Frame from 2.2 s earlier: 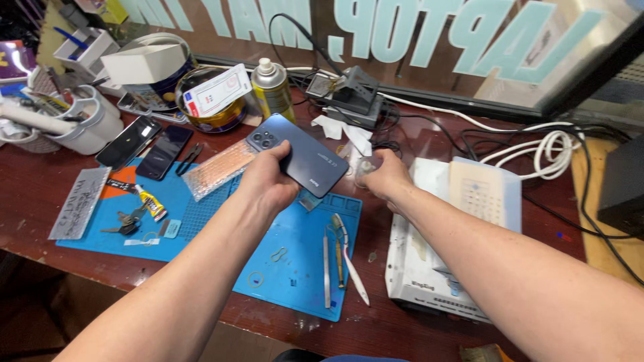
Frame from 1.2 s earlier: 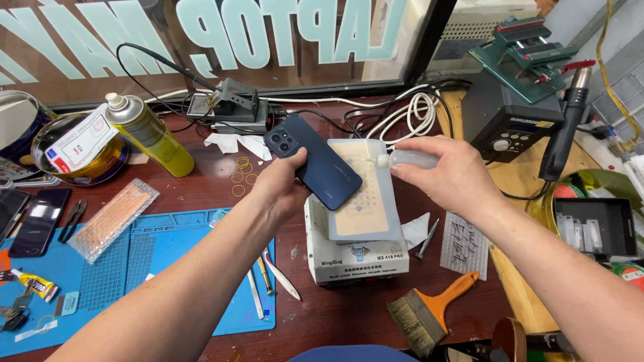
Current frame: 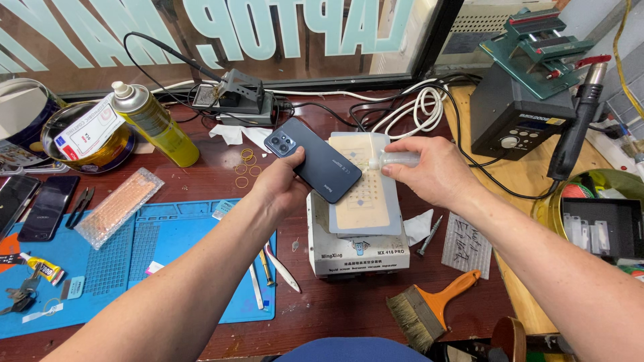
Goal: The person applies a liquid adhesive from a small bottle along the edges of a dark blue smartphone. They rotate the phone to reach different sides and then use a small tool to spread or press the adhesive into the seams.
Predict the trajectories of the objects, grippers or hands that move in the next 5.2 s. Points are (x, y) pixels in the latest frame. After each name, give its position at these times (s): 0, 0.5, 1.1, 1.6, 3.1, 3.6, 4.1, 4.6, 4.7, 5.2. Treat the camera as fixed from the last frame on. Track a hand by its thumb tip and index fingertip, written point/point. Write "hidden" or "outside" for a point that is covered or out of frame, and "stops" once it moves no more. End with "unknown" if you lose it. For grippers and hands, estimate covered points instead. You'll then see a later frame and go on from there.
dark blue smartphone: (313, 160) (313, 154) (323, 131) (341, 130) (343, 121) stops
small translucent squeeze bottle: (399, 160) (405, 148) (420, 170) (419, 179) stops
left hand: (299, 149)/(310, 148) (299, 143)/(308, 144) (322, 136)/(321, 120) (340, 134)/(341, 120) (353, 154)/(344, 136) stops
right hand: (385, 171)/(388, 151) (411, 137)/(405, 138) (412, 176)/(419, 159) (416, 139)/(407, 129) (377, 160)/(375, 162) (376, 160)/(377, 162) (376, 162)/(377, 164) (376, 166)/(376, 168) stops

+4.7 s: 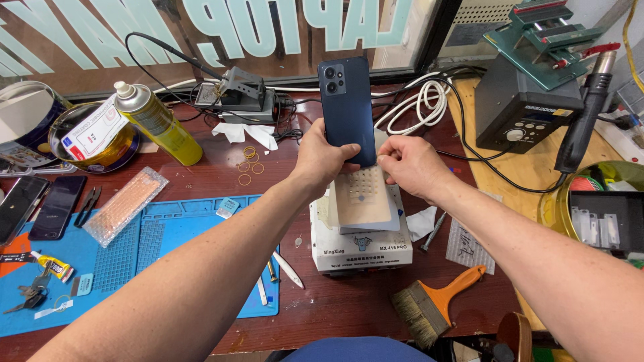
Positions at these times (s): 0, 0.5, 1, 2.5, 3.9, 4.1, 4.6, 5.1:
dark blue smartphone: (347, 112) (348, 110) (338, 100) (335, 153) stops
left hand: (358, 146)/(347, 128) (358, 146)/(347, 128) (335, 110)/(338, 112) (368, 160)/(371, 130) (376, 153)/(372, 122) (374, 153)/(372, 121) (377, 169)/(374, 125) (372, 175)/(367, 123)
right hand: (380, 160)/(380, 161) (379, 160)/(379, 162) (391, 121)/(385, 108) (392, 129)/(382, 129) (395, 136)/(393, 130) (395, 137)/(392, 132) (392, 134)/(388, 126) (426, 183)/(436, 156)

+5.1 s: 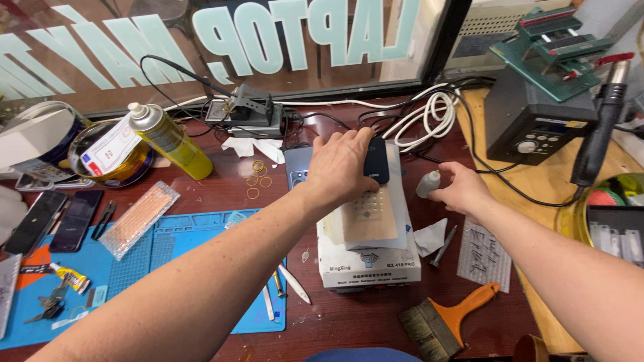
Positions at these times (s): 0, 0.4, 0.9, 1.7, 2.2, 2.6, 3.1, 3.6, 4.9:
small translucent squeeze bottle: (429, 184) (440, 146) (427, 143) (422, 146) (443, 140) (445, 165) (440, 194) stops
left hand: (375, 189)/(369, 138) (376, 191)/(370, 140) (375, 191)/(367, 144) (373, 193)/(365, 145) (378, 189)/(371, 143) (374, 189)/(377, 135) (376, 188)/(378, 138) (379, 187)/(382, 133) (377, 185)/(375, 137)
right hand: (433, 196)/(443, 169) (432, 153)/(436, 135) (422, 148)/(424, 134) (421, 149)/(423, 135) (426, 133)/(430, 126) (435, 170)/(440, 154) (434, 208)/(442, 189) (466, 184)/(453, 159) (390, 143)/(387, 139)

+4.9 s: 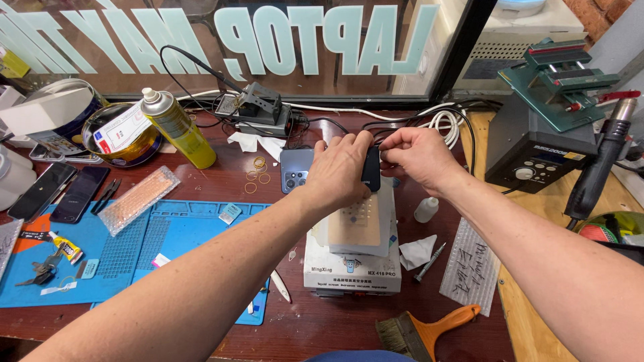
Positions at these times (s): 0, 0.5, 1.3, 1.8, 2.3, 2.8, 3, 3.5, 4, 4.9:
right hand: (383, 154)/(381, 150) (384, 155)/(381, 151) (383, 162)/(378, 158) (384, 165)/(378, 161) (385, 169)/(379, 165) (384, 175)/(379, 171) (385, 177)/(379, 174) (384, 180)/(379, 177) stops

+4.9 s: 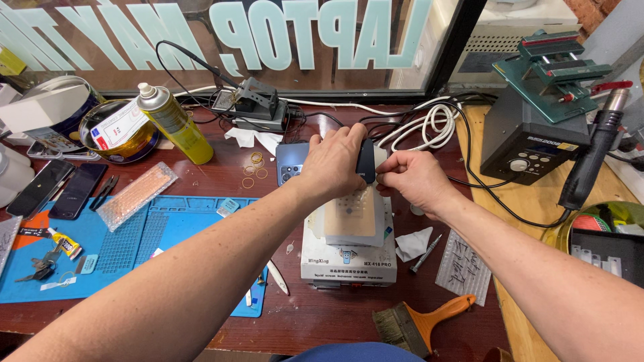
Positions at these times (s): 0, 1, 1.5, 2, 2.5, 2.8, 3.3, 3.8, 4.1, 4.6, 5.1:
dark blue smartphone: (326, 163) (332, 177) (337, 211) (337, 208) (336, 207) (336, 206) (336, 207) (336, 208) (337, 209) (312, 174) (327, 172)
small translucent squeeze bottle: (417, 209) (417, 207) (417, 207) (402, 157) (400, 153) (396, 147) (413, 134) (427, 175) (413, 193) (416, 199) (409, 205)
left hand: (360, 189)/(361, 139) (347, 141)/(345, 141) (339, 175)/(332, 172) (339, 173)/(337, 172) (337, 172)/(337, 171) (337, 171)/(338, 169) (338, 171)/(339, 171) (338, 172)/(338, 171) (338, 173)/(339, 172) (336, 142)/(338, 134) (351, 160)/(354, 140)
right hand: (380, 178)/(377, 174) (398, 180)/(414, 172) (413, 213)/(427, 194) (393, 162)/(399, 150) (388, 159)/(391, 146) (383, 155)/(386, 139) (414, 122)/(411, 126) (424, 173)/(429, 165) (406, 199)/(427, 187) (410, 206)/(432, 176) (378, 168)/(379, 161)

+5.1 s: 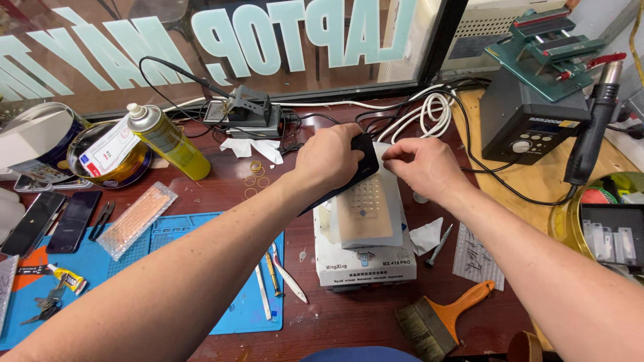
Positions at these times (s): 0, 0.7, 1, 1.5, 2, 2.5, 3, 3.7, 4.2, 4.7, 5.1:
dark blue smartphone: (337, 173) (332, 165) (332, 165) (332, 164) (332, 166) (332, 163) (332, 163) (333, 163) (344, 172) (355, 192) (354, 192)
left hand: (360, 158)/(361, 137) (355, 181)/(353, 142) (354, 181)/(354, 142) (353, 179)/(352, 143) (353, 179)/(352, 143) (354, 180)/(353, 145) (353, 177)/(352, 143) (353, 178)/(352, 143) (371, 160)/(357, 134) (379, 173)/(358, 155) (378, 172)/(357, 153)
right hand: (388, 164)/(387, 156) (385, 163)/(383, 161) (385, 167)/(383, 164) (385, 169)/(381, 167) (383, 174)/(381, 171) (391, 161)/(383, 158) (387, 162)/(382, 159) (386, 169)/(383, 167) (397, 149)/(392, 148) (398, 161)/(394, 157) (396, 164)/(393, 161)

